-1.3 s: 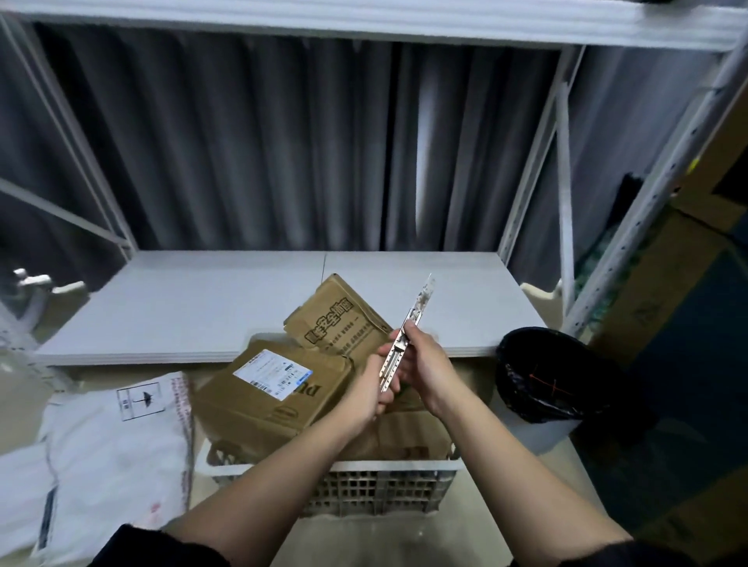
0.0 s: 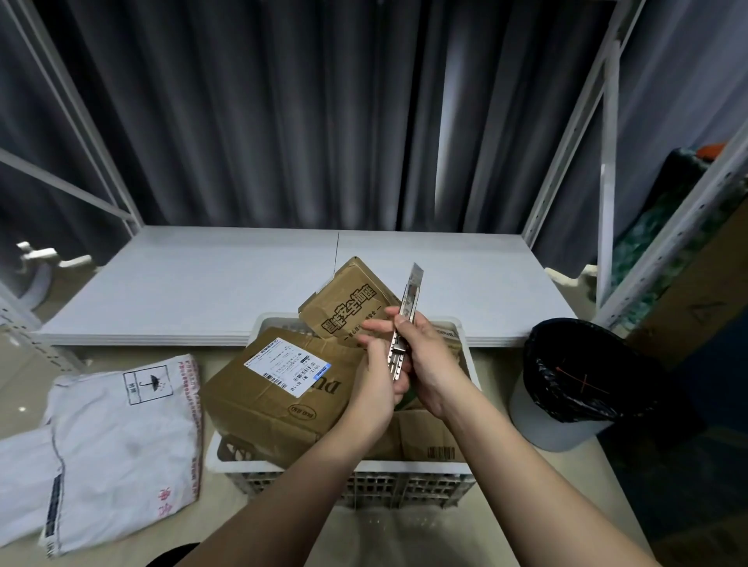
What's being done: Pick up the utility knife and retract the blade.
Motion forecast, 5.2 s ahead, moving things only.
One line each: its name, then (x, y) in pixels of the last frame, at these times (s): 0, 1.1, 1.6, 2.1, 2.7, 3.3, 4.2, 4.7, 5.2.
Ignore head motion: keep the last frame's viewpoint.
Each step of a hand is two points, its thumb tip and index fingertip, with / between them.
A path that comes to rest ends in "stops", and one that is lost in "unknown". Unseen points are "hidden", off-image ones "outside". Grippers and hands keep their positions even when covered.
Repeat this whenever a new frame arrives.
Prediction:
silver metal utility knife: (404, 324) (400, 332) (423, 311) (415, 308) (416, 308) (412, 314) (421, 304) (492, 314) (492, 320)
left hand: (383, 323)/(402, 361) (381, 325)/(405, 357) (411, 339)/(418, 359) (408, 338)/(418, 347) (406, 333)/(418, 351) (413, 336)/(423, 350) (413, 338)/(427, 340) (482, 337)/(488, 329) (479, 328)/(477, 319)
right hand: (395, 315)/(384, 312) (377, 333)/(376, 311) (409, 312)/(402, 301) (407, 313)/(385, 315) (406, 315)/(393, 321) (399, 322)/(386, 306) (405, 323)/(393, 324) (490, 327)/(487, 329) (496, 331)/(487, 332)

